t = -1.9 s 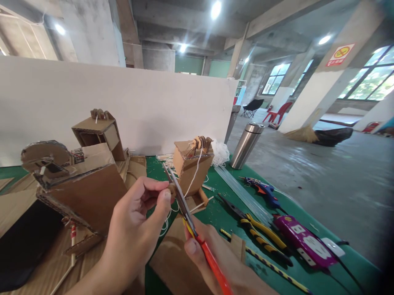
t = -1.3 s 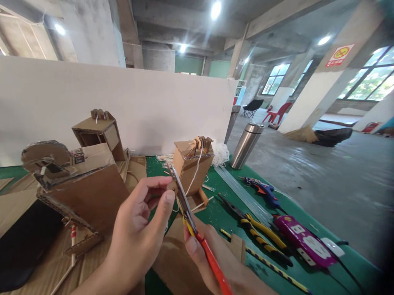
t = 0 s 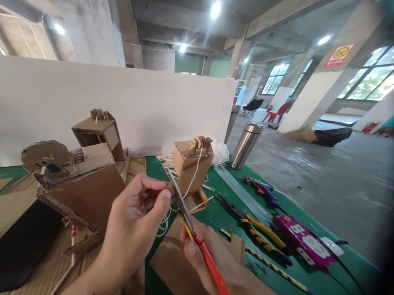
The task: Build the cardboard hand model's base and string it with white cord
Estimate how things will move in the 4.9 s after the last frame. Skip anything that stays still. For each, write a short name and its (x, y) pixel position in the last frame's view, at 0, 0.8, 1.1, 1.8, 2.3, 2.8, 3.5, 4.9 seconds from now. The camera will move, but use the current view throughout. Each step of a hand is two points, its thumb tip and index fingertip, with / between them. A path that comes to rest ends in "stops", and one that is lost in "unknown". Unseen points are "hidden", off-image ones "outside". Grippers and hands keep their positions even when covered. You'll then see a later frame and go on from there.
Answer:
left hand: (168, 191)/(166, 190) (169, 191)/(164, 192) (167, 193)/(165, 192) (168, 189)/(170, 184) (169, 186)/(159, 177) (172, 193)/(165, 190) stops

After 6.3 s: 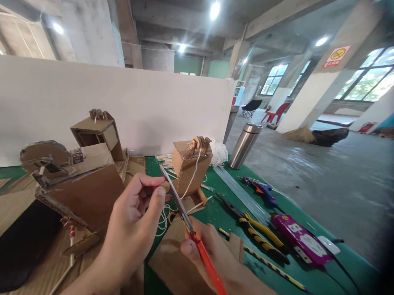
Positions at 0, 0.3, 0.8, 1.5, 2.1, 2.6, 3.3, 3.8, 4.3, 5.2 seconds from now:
scissors with red and yellow handles: (191, 230) (193, 228) (227, 244) (212, 253) stops
left hand: (163, 188)/(164, 185) (156, 187)/(160, 186) (158, 191)/(157, 194) (167, 209)/(168, 210) (182, 229)/(178, 231) (184, 249)/(176, 249) (183, 249)/(175, 248) (183, 248)/(175, 246) (184, 245)/(181, 243) (184, 240)/(173, 247)
right hand: (178, 244)/(192, 246) (182, 239)/(193, 246) (214, 262)/(235, 261) (226, 254)/(221, 249) (194, 226)/(196, 233) (151, 194)/(149, 186) (153, 185)/(156, 179) (152, 184)/(155, 180) (177, 220)/(177, 225) (193, 142)/(193, 144)

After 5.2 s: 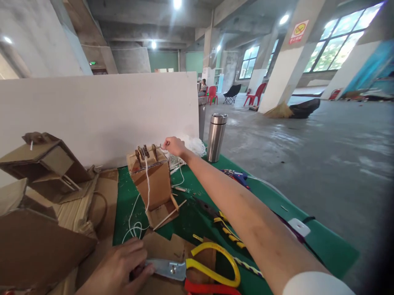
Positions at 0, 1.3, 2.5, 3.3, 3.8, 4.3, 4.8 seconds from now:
left hand: (152, 264)/(139, 276) (137, 255)/(147, 253) (141, 235)/(148, 224) (147, 231)/(152, 233) (149, 225)/(154, 222) stops
right hand: (163, 147)/(164, 148) (183, 154)/(182, 155) (185, 209)/(183, 213) (186, 209)/(185, 214) stops

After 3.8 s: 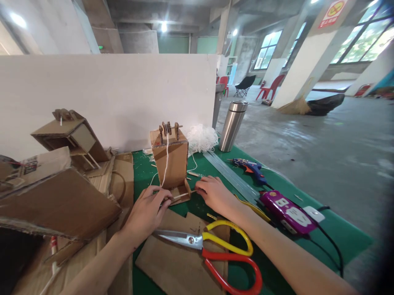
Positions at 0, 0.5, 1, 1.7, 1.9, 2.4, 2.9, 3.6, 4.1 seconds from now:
right hand: (199, 190)/(198, 194) (198, 190)/(198, 195) (199, 189)/(197, 196) (196, 191)/(196, 196) (196, 191)/(196, 196) (196, 192)/(196, 197) (195, 193)/(196, 198) (193, 195)/(193, 199) (192, 195)/(192, 199)

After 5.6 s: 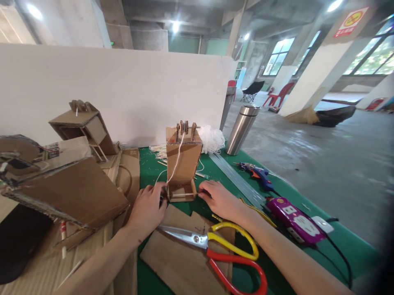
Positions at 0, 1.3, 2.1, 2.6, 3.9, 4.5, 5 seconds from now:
right hand: (200, 192)/(200, 196) (198, 195)/(200, 196) (201, 192)/(203, 195) (201, 193)/(202, 196) (200, 192)/(202, 200) (201, 192)/(201, 195) (175, 199)/(172, 197)

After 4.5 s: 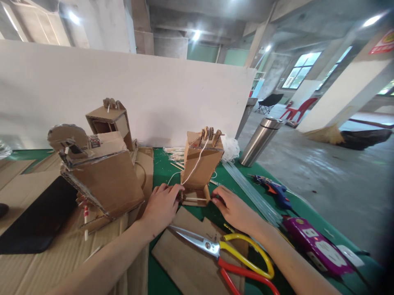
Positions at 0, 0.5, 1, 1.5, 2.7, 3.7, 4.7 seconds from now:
right hand: (215, 198)/(214, 201) (188, 201)/(185, 199) (191, 199)/(186, 198) (186, 201)/(185, 198) (195, 202)/(187, 199) (190, 202)/(185, 197) (190, 202)/(185, 197)

